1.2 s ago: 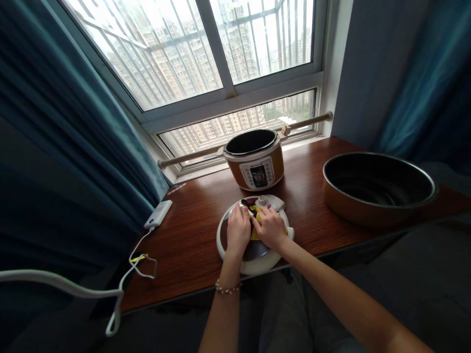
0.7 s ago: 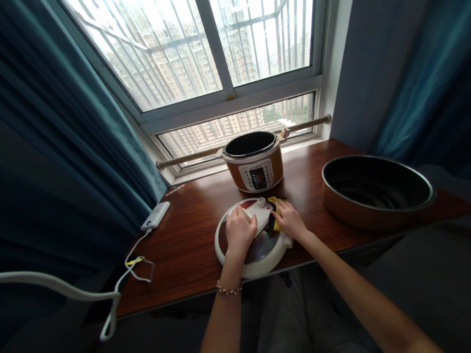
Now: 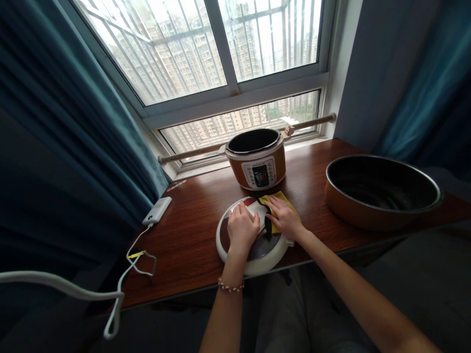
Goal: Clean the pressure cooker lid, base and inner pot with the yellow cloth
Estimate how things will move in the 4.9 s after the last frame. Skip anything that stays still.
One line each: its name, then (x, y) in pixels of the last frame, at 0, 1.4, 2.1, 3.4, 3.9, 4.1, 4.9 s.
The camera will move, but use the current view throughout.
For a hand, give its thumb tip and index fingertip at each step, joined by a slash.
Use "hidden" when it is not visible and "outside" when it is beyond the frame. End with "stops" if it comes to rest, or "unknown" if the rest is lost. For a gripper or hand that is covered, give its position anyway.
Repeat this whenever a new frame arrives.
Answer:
round white-rimmed pressure cooker lid: (252, 235) (252, 236) (253, 236) (172, 248) (200, 234) (205, 223) (203, 222)
yellow cloth with black trim: (276, 206) (288, 223) (292, 243) (293, 253) (292, 252) (293, 252) (242, 156)
left hand: (256, 214)/(243, 202) (255, 214)/(242, 205) (259, 217)/(241, 205) (177, 222)/(153, 231) (203, 212)/(181, 216) (208, 203)/(186, 206) (208, 202)/(188, 206)
right hand: (266, 217)/(263, 203) (285, 220)/(284, 217) (295, 250)/(289, 237) (296, 255)/(295, 245) (295, 255)/(294, 246) (295, 254)/(293, 246) (238, 164)/(249, 155)

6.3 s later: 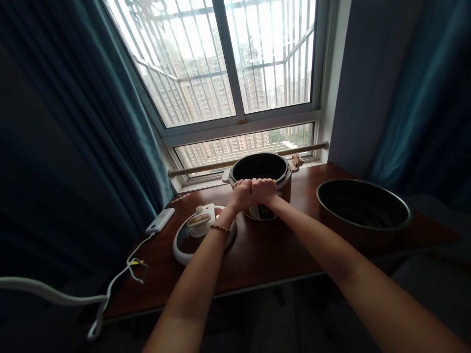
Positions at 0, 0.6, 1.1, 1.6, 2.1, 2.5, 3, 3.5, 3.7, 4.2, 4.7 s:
yellow cloth with black trim: (274, 182) (280, 194) (287, 207) (276, 204) (266, 202) (259, 201) (283, 198) (278, 170) (262, 165) (274, 168) (260, 196)
gold and white pressure cooker base: (261, 185) (264, 194) (265, 201) (264, 199) (262, 198) (262, 198) (260, 198) (260, 198) (260, 197) (260, 196) (258, 191)
left hand: (261, 201)/(254, 188) (260, 213)/(258, 204) (265, 225)/(260, 214) (263, 220)/(258, 208) (258, 211)/(257, 202) (263, 206)/(261, 194) (264, 207)/(262, 196) (266, 209)/(262, 197) (267, 210)/(262, 196) (268, 208)/(260, 194) (257, 197)/(254, 183)
right hand: (251, 187)/(256, 186) (256, 202)/(260, 202) (255, 212)/(261, 214) (254, 205)/(259, 205) (252, 201)/(259, 200) (250, 204)/(260, 200) (277, 190)/(280, 194) (273, 170)/(271, 167) (266, 169)/(264, 166) (280, 173)/(275, 170) (258, 185)/(267, 197)

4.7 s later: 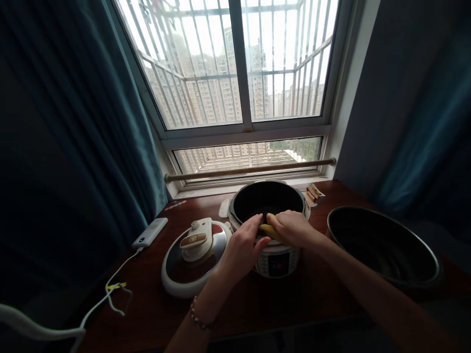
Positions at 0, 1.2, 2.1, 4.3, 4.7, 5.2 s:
yellow cloth with black trim: (269, 229) (246, 197) (237, 216) (286, 225) (263, 221) hidden
left hand: (268, 237)/(264, 215) (256, 194)/(254, 197) (264, 217)/(257, 222) (270, 239)/(272, 224) (266, 206)/(270, 212) (258, 234)/(256, 238)
right hand: (267, 216)/(276, 229) (290, 226)/(286, 228) (289, 217)/(286, 226) (280, 221)/(286, 222) (265, 217)/(266, 226) (291, 232)/(282, 224)

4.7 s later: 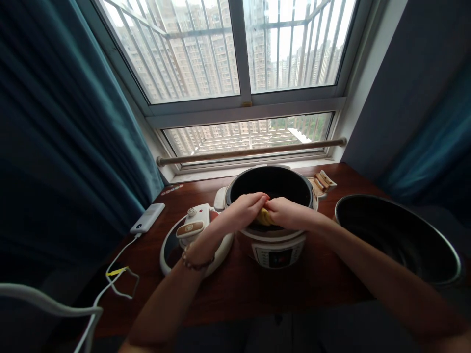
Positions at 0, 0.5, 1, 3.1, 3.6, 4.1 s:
yellow cloth with black trim: (264, 216) hidden hidden hidden (278, 185) (279, 222)
left hand: (268, 200)/(272, 205) (258, 228)/(255, 232) unknown
right hand: (266, 211)/(267, 220) (297, 231)/(287, 222) (297, 232)/(287, 222) unknown

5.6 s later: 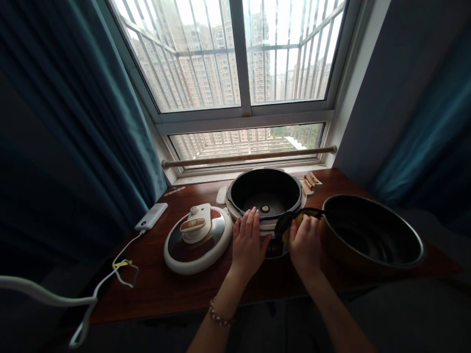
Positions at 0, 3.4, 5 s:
yellow cloth with black trim: (293, 224) (295, 234) hidden
left hand: (267, 235)/(259, 212) (256, 284)/(256, 265) (252, 294)/(257, 285)
right hand: (294, 221)/(300, 214) (280, 248)/(275, 234) (302, 192)/(294, 196)

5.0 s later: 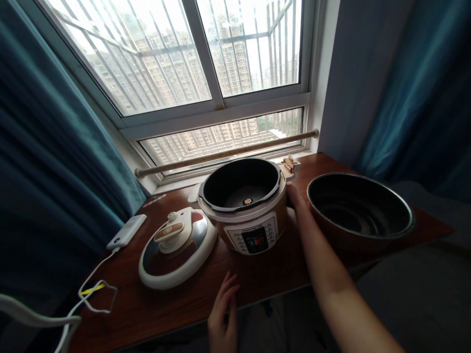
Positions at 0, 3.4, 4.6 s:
yellow cloth with black trim: hidden (285, 304) (297, 252)
left hand: (235, 299)/(242, 288) (272, 285)/(282, 286) (269, 276)/(274, 268)
right hand: (284, 178)/(277, 184) (317, 282)/(293, 280) (338, 269)/(334, 257)

